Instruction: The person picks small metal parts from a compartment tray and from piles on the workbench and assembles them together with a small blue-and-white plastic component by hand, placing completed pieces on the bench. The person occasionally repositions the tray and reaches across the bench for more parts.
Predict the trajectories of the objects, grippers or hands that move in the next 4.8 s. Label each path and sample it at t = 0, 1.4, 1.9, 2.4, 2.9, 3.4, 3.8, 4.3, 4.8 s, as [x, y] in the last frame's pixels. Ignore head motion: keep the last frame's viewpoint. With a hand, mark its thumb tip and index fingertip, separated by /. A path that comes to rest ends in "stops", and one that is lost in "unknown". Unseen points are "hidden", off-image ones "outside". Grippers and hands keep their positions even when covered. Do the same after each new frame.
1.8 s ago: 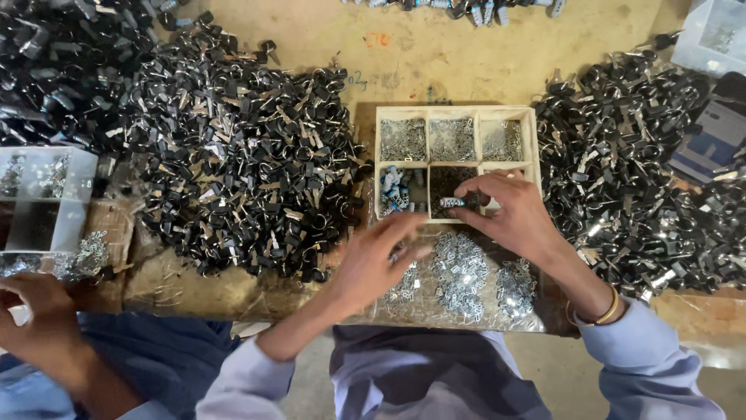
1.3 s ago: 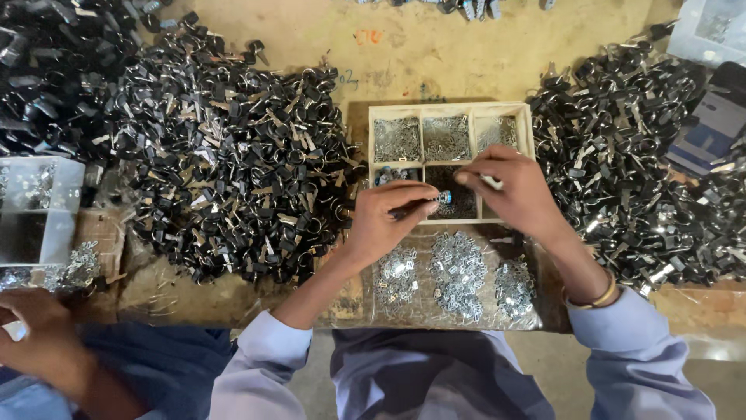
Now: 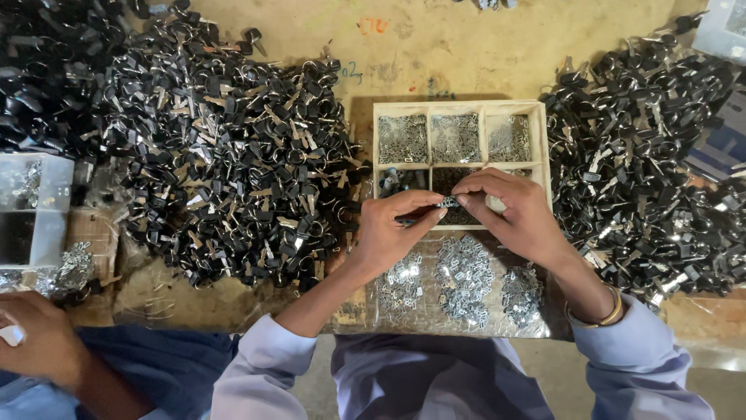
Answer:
blue-tipped metal lock cylinder: [448, 202] [447, 203] [443, 206] [441, 208] [441, 207] [443, 208] [450, 206] [441, 237] [423, 340]
left hand: [440, 213]/[441, 196] [437, 214]/[438, 199] [436, 215]/[437, 200] [437, 217]/[436, 202] [436, 217]/[437, 202] [437, 218]/[438, 204] [439, 217]/[438, 202] [428, 250]/[423, 235] [418, 350]/[414, 330]
right hand: [463, 202]/[459, 190] [457, 198]/[457, 190] [450, 204]/[450, 194] [448, 207]/[449, 195] [455, 211]/[448, 200] [455, 210]/[450, 197] [497, 217]/[497, 206] [525, 280]/[537, 271] [508, 352]/[517, 335]

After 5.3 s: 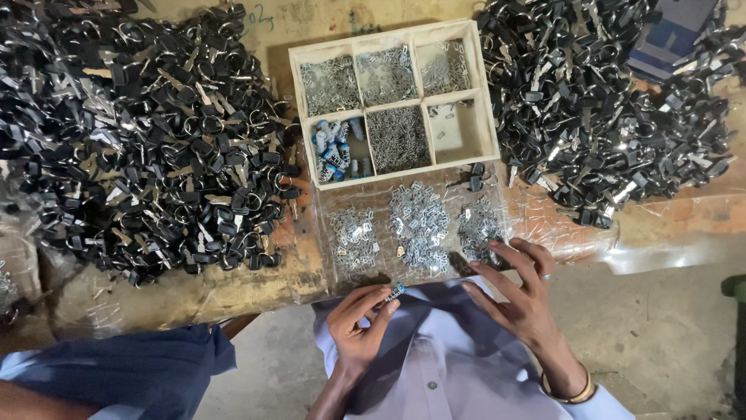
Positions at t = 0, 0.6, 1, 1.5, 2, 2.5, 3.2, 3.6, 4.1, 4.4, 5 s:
blue-tipped metal lock cylinder: [394, 293] [404, 286] [401, 289] [382, 296] [372, 293] [387, 293] [372, 294] [373, 294] [399, 290] [398, 291] [374, 297]
left hand: [392, 304]/[386, 289] [399, 298]/[393, 285] [395, 300]/[391, 288] [378, 306]/[371, 296] [371, 305]/[363, 293] [385, 305]/[376, 293] [370, 307]/[362, 296] [372, 307]/[363, 295] [396, 303]/[389, 291] [395, 303]/[388, 291] [371, 308]/[363, 297]
right hand: [468, 286]/[471, 270] [445, 287]/[442, 278] [415, 295]/[419, 287] [395, 300]/[393, 269] [399, 301]/[388, 289] [399, 300]/[399, 295] [387, 301]/[384, 284] [394, 300]/[393, 285] [416, 293]/[414, 283] [410, 301]/[417, 286] [388, 303]/[384, 283]

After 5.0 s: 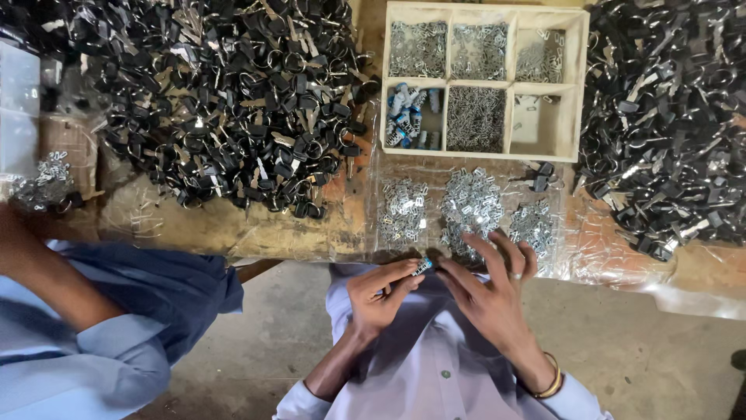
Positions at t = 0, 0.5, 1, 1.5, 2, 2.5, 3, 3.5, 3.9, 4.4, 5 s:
blue-tipped metal lock cylinder: [422, 267] [427, 266] [447, 267] [466, 276] [459, 269] [452, 263] [447, 264] [445, 265] [440, 267] [415, 261] [430, 263]
left hand: [417, 278]/[411, 265] [420, 277]/[416, 263] [442, 280]/[437, 265] [451, 287]/[454, 278] [452, 281]/[448, 267] [445, 275]/[442, 261] [435, 277]/[434, 262] [433, 278]/[431, 265] [429, 281]/[429, 270] [410, 276]/[402, 262] [425, 275]/[419, 262]
right hand: [438, 276]/[442, 254] [453, 280]/[446, 267] [468, 276]/[472, 269] [469, 291]/[477, 285] [544, 277]/[571, 264] [516, 291]/[521, 282] [460, 282]/[462, 269] [447, 275]/[460, 264] [444, 287]/[447, 272] [437, 280]/[444, 260] [445, 276]/[444, 263]

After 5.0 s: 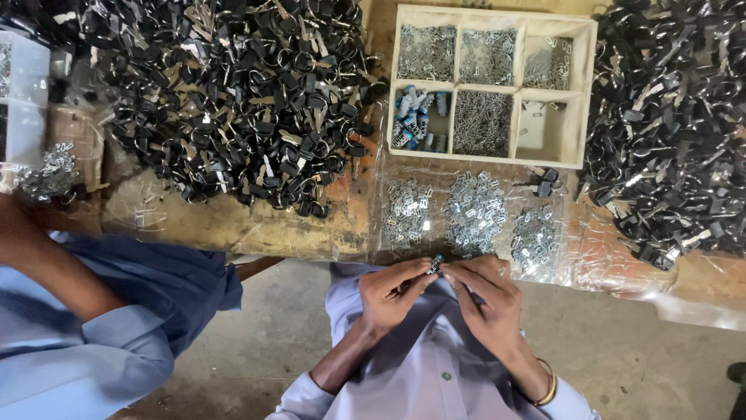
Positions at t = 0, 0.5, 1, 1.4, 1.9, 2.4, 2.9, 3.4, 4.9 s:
blue-tipped metal lock cylinder: [435, 265] [454, 281] [454, 279] [462, 275] [478, 337] hidden hidden hidden hidden
black-headed keys on a ring: [544, 183] [544, 183] [556, 191] [518, 263] [497, 311] hidden hidden hidden hidden
left hand: [430, 277]/[424, 263] [437, 293]/[439, 284] [446, 277]/[454, 269] [456, 275]/[461, 267] [458, 322]/[452, 296] [451, 313]/[446, 291] [424, 143]/[424, 124] [449, 150]/[439, 134] [474, 115]/[479, 90]
right hand: [450, 278]/[449, 265] [449, 298]/[459, 276] [565, 200]/[580, 183] [519, 273]/[519, 255] [502, 340]/[495, 332] [671, 213]/[691, 190] [711, 220]/[721, 223] [632, 215]/[638, 212] [512, 113]/[517, 100]

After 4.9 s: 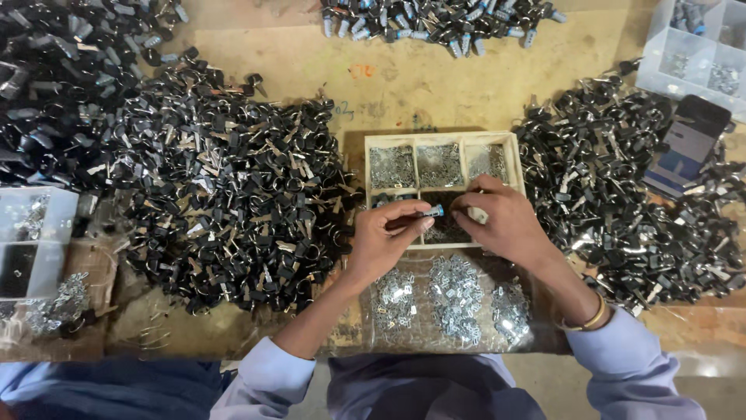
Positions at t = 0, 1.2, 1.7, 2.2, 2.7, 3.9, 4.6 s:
right hand: [457, 218]/[459, 208] [450, 210]/[446, 200] [447, 214]/[444, 204] [444, 213]/[437, 202] [440, 216]/[435, 207] [449, 204]/[448, 197] [436, 215]/[432, 205]

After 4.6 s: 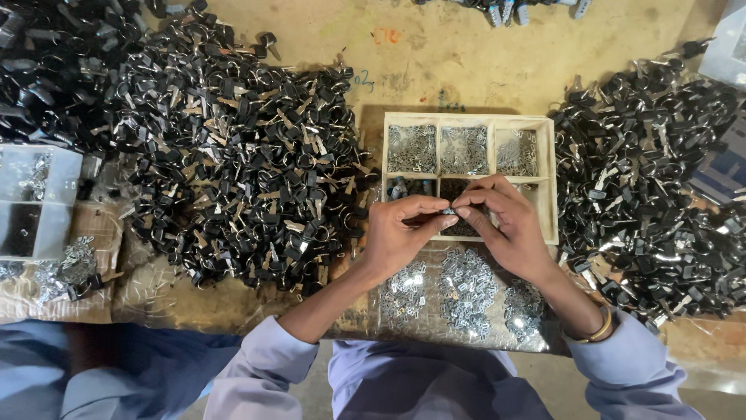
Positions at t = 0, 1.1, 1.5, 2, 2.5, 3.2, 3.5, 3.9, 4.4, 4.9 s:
blue-tipped metal lock cylinder: [449, 211] [457, 208] [460, 211] [457, 215] [458, 215] [461, 207] [457, 209] [458, 208] [442, 256] [386, 332]
left hand: [449, 219]/[447, 201] [448, 216]/[450, 198] [449, 219]/[449, 204] [450, 223]/[450, 211] [448, 222]/[448, 210] [449, 219]/[451, 206] [448, 219]/[451, 205] [449, 219]/[451, 205] [429, 267]/[426, 250] [381, 341]/[377, 324]
right hand: [461, 213]/[457, 202] [479, 197]/[489, 192] [470, 203]/[467, 202] [464, 203]/[466, 205] [468, 204]/[466, 201] [481, 206]/[478, 194] [473, 218]/[469, 203] [527, 209]/[520, 185] [518, 297]/[551, 312] [420, 354]/[433, 319]

